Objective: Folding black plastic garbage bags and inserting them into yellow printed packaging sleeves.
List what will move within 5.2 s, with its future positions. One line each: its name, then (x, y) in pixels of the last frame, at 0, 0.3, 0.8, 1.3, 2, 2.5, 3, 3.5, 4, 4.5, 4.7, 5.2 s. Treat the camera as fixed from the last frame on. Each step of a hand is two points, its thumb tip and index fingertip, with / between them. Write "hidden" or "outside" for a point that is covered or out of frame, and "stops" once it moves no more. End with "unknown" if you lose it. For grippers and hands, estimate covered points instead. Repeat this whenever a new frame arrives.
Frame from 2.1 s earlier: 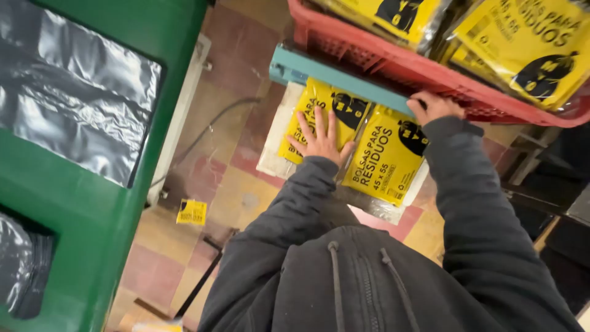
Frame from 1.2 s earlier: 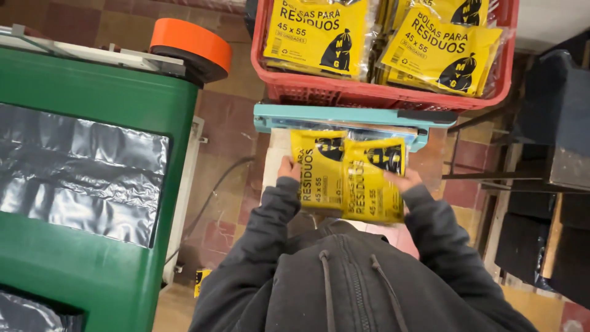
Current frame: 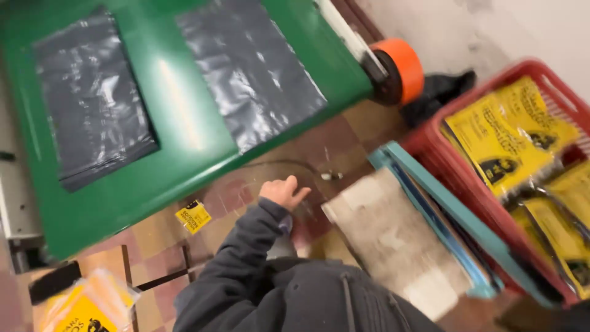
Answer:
stack of black garbage bags: (251, 72) (245, 70) (247, 84) (249, 88) (242, 88) (238, 91) (239, 94) (272, 109) (257, 104) stops
stack of black garbage bags: (92, 100) (92, 100) (92, 100) (92, 100) (92, 100) (92, 100) (92, 100) (92, 100) (88, 103) (99, 106) (126, 122) (156, 117)
left hand: (307, 190)/(293, 183) (244, 151)/(238, 136) (215, 146)/(216, 143) (200, 94)/(199, 96) (202, 94)/(193, 100) (196, 87)/(191, 83) (223, 131)/(212, 105) (245, 103)/(250, 114) (134, 125)/(108, 112) (110, 177)/(86, 163) (72, 202)/(65, 193) (87, 139)/(87, 142)

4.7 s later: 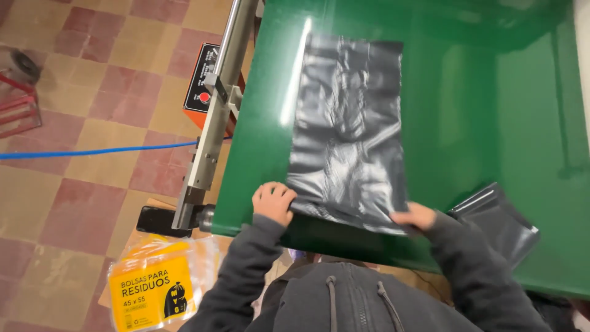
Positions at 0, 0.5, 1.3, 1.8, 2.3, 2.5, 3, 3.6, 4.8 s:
stack of black garbage bags: (348, 134) (355, 134) (351, 162) (351, 164) (350, 167) (359, 173) (383, 190) (376, 190) (393, 217)
yellow printed packaging sleeve: (152, 290) (152, 290) (152, 290) (152, 290) (152, 290) (152, 290) (152, 290) (152, 290) (178, 220)
left hand: (293, 206)/(297, 195) (317, 134)/(311, 133) (307, 132)/(301, 136) (351, 140)/(347, 123) (326, 200)/(325, 175) (345, 207)/(343, 200) (373, 152)/(376, 166) (328, 208)/(320, 199) (219, 230)/(218, 229)
right hand: (392, 212)/(396, 220) (423, 103)/(425, 97) (411, 136)/(408, 127) (362, 144)/(369, 126) (368, 173)/(382, 139) (350, 212)/(354, 181) (404, 219)/(401, 213) (384, 184)/(395, 181) (414, 212)/(410, 199)

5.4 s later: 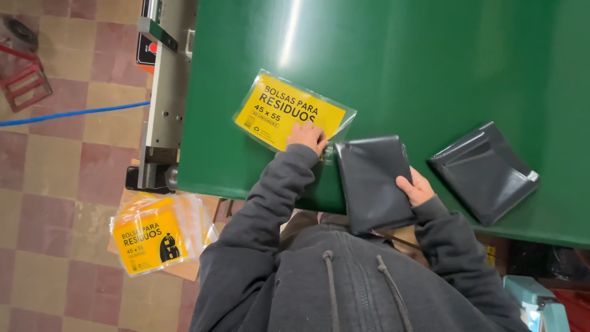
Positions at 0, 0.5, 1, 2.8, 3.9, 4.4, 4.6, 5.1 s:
stack of black garbage bags: (484, 173) (484, 173) (484, 173) (479, 161) (498, 157) (490, 175) (440, 189) (405, 179)
stack of black garbage bags: (375, 183) (336, 187) (325, 176) hidden hidden hidden hidden hidden
yellow printed packaging sleeve: (290, 113) (294, 108) (300, 106) (285, 129) stops
yellow printed packaging sleeve: (149, 240) (149, 240) (149, 240) (127, 228) (413, 91) (416, 91) (409, 88) (413, 86)
left hand: (328, 144)/(321, 142) (337, 146)/(332, 135) (287, 157)/(278, 158) (146, 212)/(153, 210) (477, 137)/(467, 114) (407, 151)/(407, 133) (406, 136)/(404, 131) (425, 134)/(429, 128)
right hand: (398, 180)/(394, 163) (349, 180)/(352, 164) (349, 140)/(349, 141) (483, 164)/(496, 147) (505, 155)/(525, 155) (507, 182)/(509, 168) (459, 196)/(461, 181) (412, 177)/(421, 159)

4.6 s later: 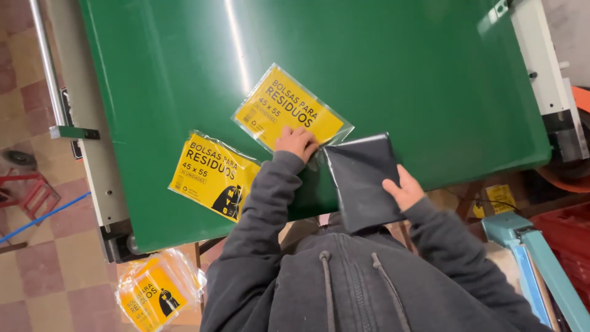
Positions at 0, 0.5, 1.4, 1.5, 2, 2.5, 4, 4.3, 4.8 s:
stack of black garbage bags: (364, 183) (328, 185) (328, 211) (331, 216) (108, 236) hidden hidden hidden hidden
yellow printed packaging sleeve: (214, 177) (214, 177) (214, 177) (214, 177) (214, 177) (214, 177) (262, 292) outside (461, 330)
yellow printed packaging sleeve: (289, 113) (284, 114) (315, 156) (325, 166) (133, 206) (184, 195) outside outside outside
left hand: (317, 147)/(313, 143) (327, 142)/(327, 135) (307, 203)/(302, 201) (311, 214)/(306, 210) (163, 210)/(160, 207) (205, 212)/(198, 211) (293, 282)/(285, 258) outside/(397, 320) (485, 302)/(484, 300)
right hand: (385, 182)/(385, 165) (339, 180)/(343, 159) (368, 179)/(373, 186) (377, 195)/(382, 201) (229, 126)/(239, 144) (262, 169)/(264, 168) outside outside outside

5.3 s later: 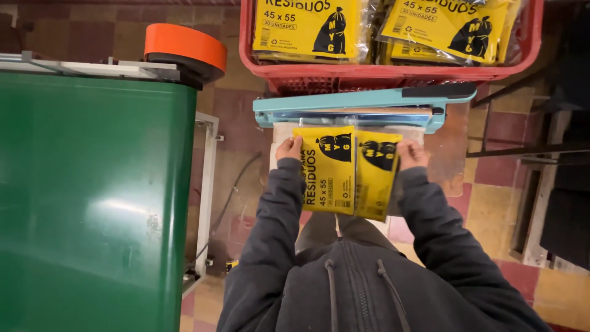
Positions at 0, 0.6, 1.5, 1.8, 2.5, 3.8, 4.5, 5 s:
teal heat sealer: (360, 104) (360, 104) (360, 104) (360, 104) (360, 104) (342, 105) (336, 106) (331, 107)
yellow printed packaging sleeve: (376, 175) (387, 162) (387, 153) (387, 151) (384, 146) (392, 153) (384, 146) (376, 151)
yellow printed packaging sleeve: (324, 169) (322, 157) (321, 155) (318, 150) (318, 149) (315, 146) (315, 146) (310, 145)
left hand: (299, 135)/(298, 139) (298, 121)/(292, 123) (289, 124)/(283, 123) (345, 153)/(335, 122) (357, 153)/(347, 121) (395, 185)/(394, 166) (407, 185)/(402, 139) (348, 148)/(331, 127)
right hand: (400, 144)/(400, 142) (423, 125)/(427, 121) (401, 126)/(415, 112) (358, 143)/(365, 113) (368, 129)/(367, 113) (374, 101)/(376, 94) stops

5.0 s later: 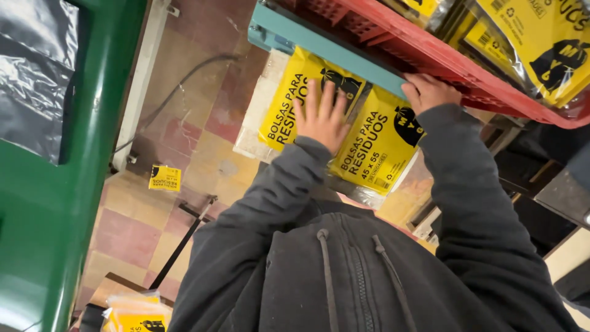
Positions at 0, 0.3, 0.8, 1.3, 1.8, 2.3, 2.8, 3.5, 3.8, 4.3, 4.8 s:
teal heat sealer: (350, 61) (347, 59) (348, 60) (353, 59) (371, 70) (371, 70) (371, 70) (371, 70) (371, 70) hidden hidden
yellow printed packaging sleeve: (380, 140) (380, 140) (380, 140) (380, 140) (384, 147) (385, 172) (335, 167) hidden hidden hidden hidden
yellow printed packaging sleeve: (309, 103) (311, 103) (309, 103) (312, 106) (322, 113) (286, 124) (315, 163) hidden hidden hidden hidden
stack of black garbage bags: (33, 78) (33, 78) (33, 78) (33, 78) (33, 78) (33, 78) (33, 78) (33, 78) (33, 78) outside outside
left hand: (351, 127)/(345, 95) (347, 129)/(335, 89) (333, 129)/(309, 94) (323, 148)/(294, 109) (311, 97)/(290, 79) (279, 114)/(271, 96) (305, 169)/(313, 135) (138, 155)/(123, 163) (81, 148)/(17, 133) (48, 150)/outside outside
right hand: (404, 85)/(407, 74) (404, 86)/(408, 75) (404, 86)/(407, 75) (406, 83)/(409, 72) (403, 150)/(434, 151) (397, 182)/(406, 167) (341, 178)/(406, 149) unknown

